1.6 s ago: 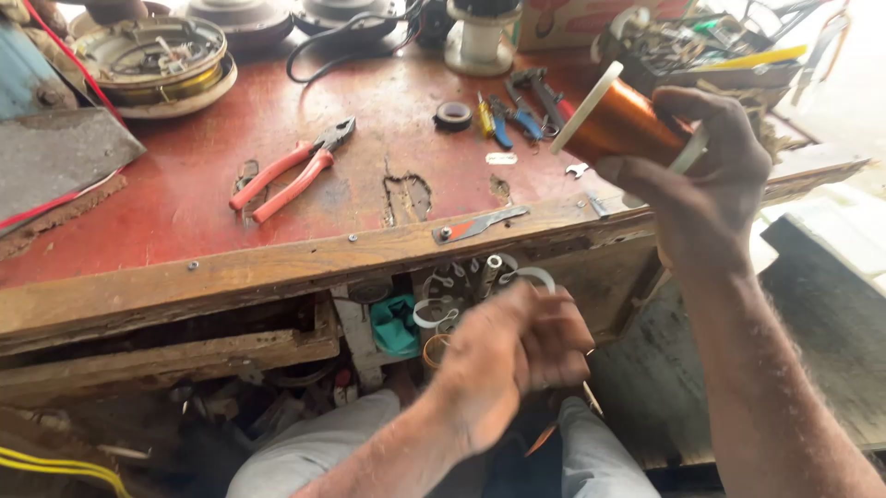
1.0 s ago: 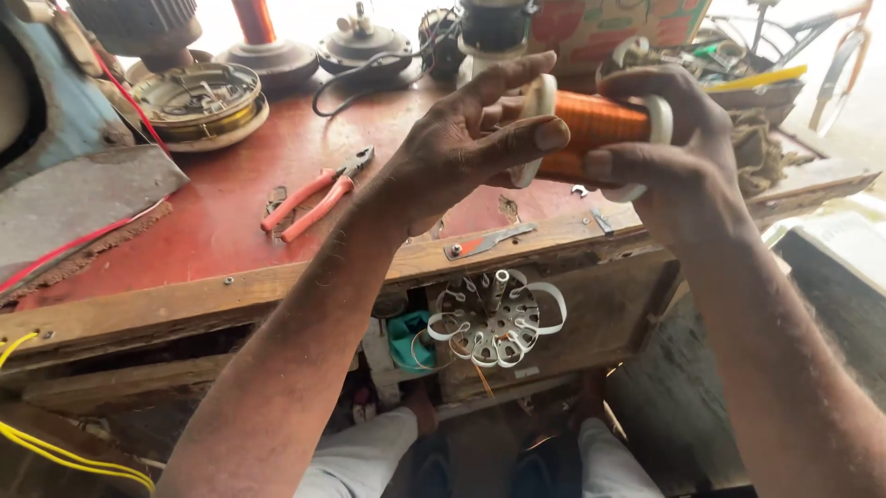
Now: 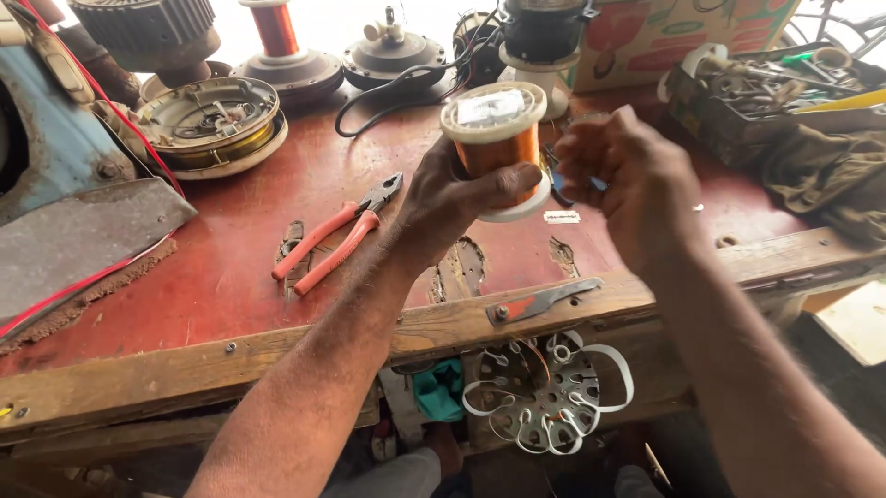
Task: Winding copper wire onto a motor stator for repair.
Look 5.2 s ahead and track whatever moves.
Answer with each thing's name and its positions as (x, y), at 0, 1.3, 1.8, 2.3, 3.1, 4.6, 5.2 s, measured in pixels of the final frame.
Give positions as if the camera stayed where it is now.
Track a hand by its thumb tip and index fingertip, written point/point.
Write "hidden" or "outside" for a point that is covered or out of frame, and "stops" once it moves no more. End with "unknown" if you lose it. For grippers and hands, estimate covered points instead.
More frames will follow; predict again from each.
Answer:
white spool of copper wire with label: (500, 149) (523, 199) (525, 206) (522, 209) (529, 210) (530, 206) (539, 203)
left hand: (532, 181)/(523, 126) (539, 213)/(532, 169) (544, 210)/(499, 142) (534, 206)/(504, 142) (556, 224)/(518, 142) (555, 230)/(527, 153) (562, 231)/(525, 150)
right hand: (606, 139)/(566, 146) (580, 191)/(570, 179) (574, 195)/(563, 194) (568, 191)/(583, 164) (570, 213)/(592, 195) (564, 197)/(590, 169) (564, 204)/(596, 190)

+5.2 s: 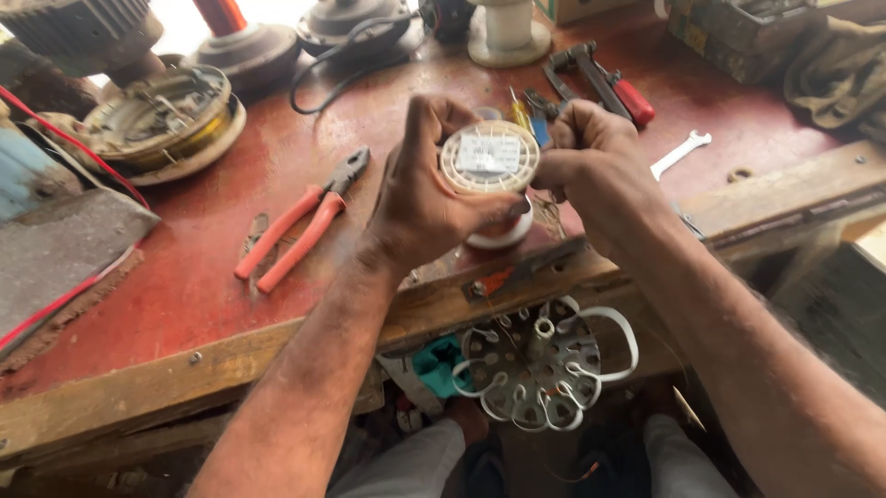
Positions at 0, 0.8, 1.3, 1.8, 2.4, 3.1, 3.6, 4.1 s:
white spool of copper wire with label: (491, 184) (487, 186) (487, 186) (485, 187) (482, 187) (478, 186) (477, 185) (469, 187)
left hand: (522, 212)/(467, 124) (513, 209)/(455, 119) (511, 202)/(452, 121) (511, 206)/(451, 117) (499, 194)/(454, 105) (491, 192)/(449, 105) (495, 191)/(449, 106) (485, 211)/(438, 93)
right hand: (528, 178)/(561, 158) (557, 163)/(564, 139) (533, 166)/(557, 142) (543, 162)/(566, 137) (541, 157)/(552, 138) (531, 149)/(527, 136) (523, 163)/(549, 143) (546, 167)/(543, 141)

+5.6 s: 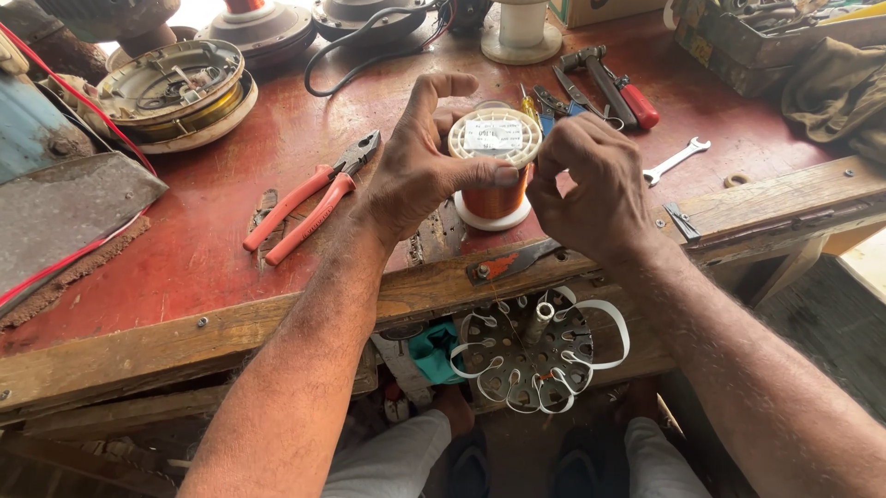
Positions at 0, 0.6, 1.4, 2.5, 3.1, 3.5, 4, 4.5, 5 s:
left hand: (509, 175)/(474, 86) (508, 175)/(474, 82) (513, 182)/(480, 91) (520, 187)/(486, 84) (518, 173)/(477, 123) (536, 212)/(536, 173) (516, 205)/(511, 196) (501, 216)/(512, 196) (476, 219)/(460, 216)
right hand: (538, 169)/(554, 161) (542, 164)/(566, 134) (542, 156)/(573, 140) (555, 161)/(579, 135) (564, 188)/(568, 145) (558, 170)/(554, 171) (552, 145)/(551, 147) (532, 183)/(550, 144) (555, 188)/(554, 154)

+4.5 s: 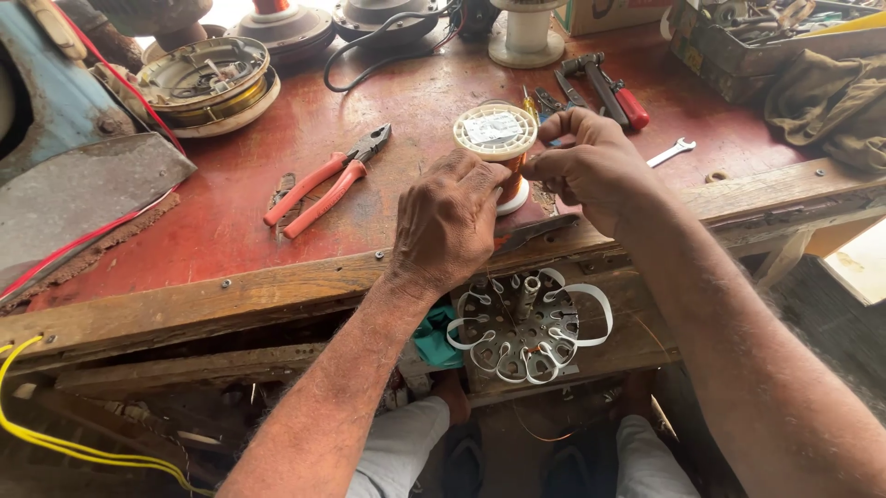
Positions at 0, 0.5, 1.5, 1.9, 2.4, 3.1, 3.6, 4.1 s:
left hand: (497, 189)/(507, 171) (476, 196)/(461, 193) (552, 64)/(522, 91) (592, 158)/(592, 70) (553, 141)/(526, 126) (523, 130)/(522, 65) (529, 171)/(508, 84) (505, 172)/(485, 83)
right hand: (527, 166)/(545, 131) (548, 170)/(549, 139) (621, 147)/(625, 149) (757, 178)/(763, 179) (731, 197)/(728, 201) (552, 150)/(547, 143) (584, 139)/(585, 133) (572, 150)/(582, 154)

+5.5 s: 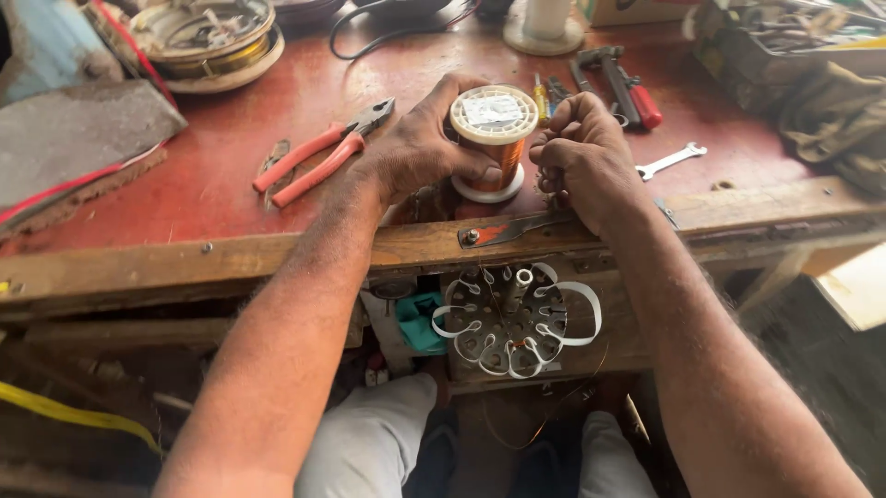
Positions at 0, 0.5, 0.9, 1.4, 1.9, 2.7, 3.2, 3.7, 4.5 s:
white spool of copper wire with label: (491, 144) (472, 136) (472, 139) (489, 158) stops
left hand: (499, 188)/(497, 93) (492, 175)/(474, 69) (485, 174)/(465, 67) (486, 196)/(492, 95) (487, 201)/(493, 100) (497, 183)/(485, 124) (500, 181)/(485, 126) (498, 190)/(484, 100) (494, 189)/(486, 100)
right hand: (532, 147)/(556, 122) (535, 149)/(559, 124) (534, 150)/(555, 128) (552, 151)/(575, 133) (552, 152)/(573, 134) (548, 151)/(548, 149) (549, 154)/(554, 150) (539, 156)/(552, 172) (566, 139)/(573, 158)

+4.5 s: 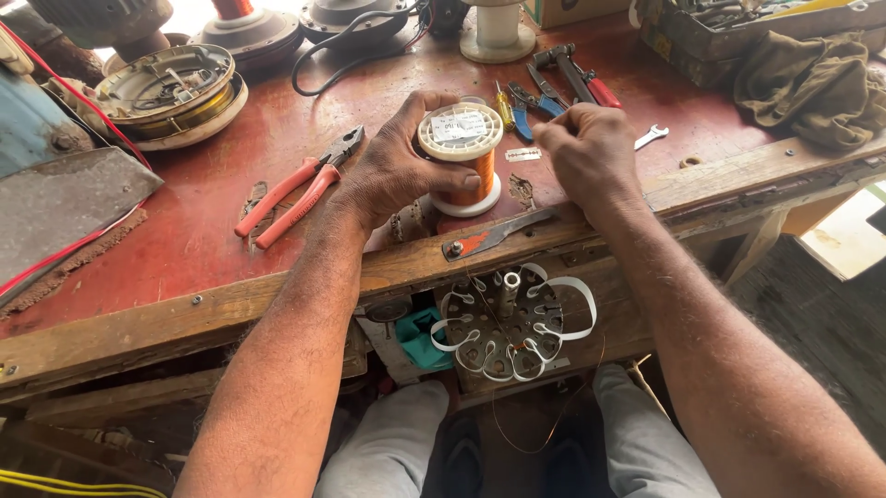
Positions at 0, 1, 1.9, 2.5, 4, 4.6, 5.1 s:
white spool of copper wire with label: (462, 159) (454, 159) (454, 151) (462, 149) (426, 126) (377, 147) (350, 146)
left hand: (477, 186)/(457, 101) (469, 193)/(464, 106) (472, 191)/(465, 102) (480, 187)/(469, 102) (374, 25)/(411, 26) (395, 86)/(376, 68) (512, 94)/(496, 61)
right hand: (541, 130)/(549, 147) (513, 158)/(523, 126) (527, 152)/(539, 133) (533, 133)/(556, 119) (591, 151)/(626, 158) (832, 132)/(874, 136) (713, 205)/(755, 222)

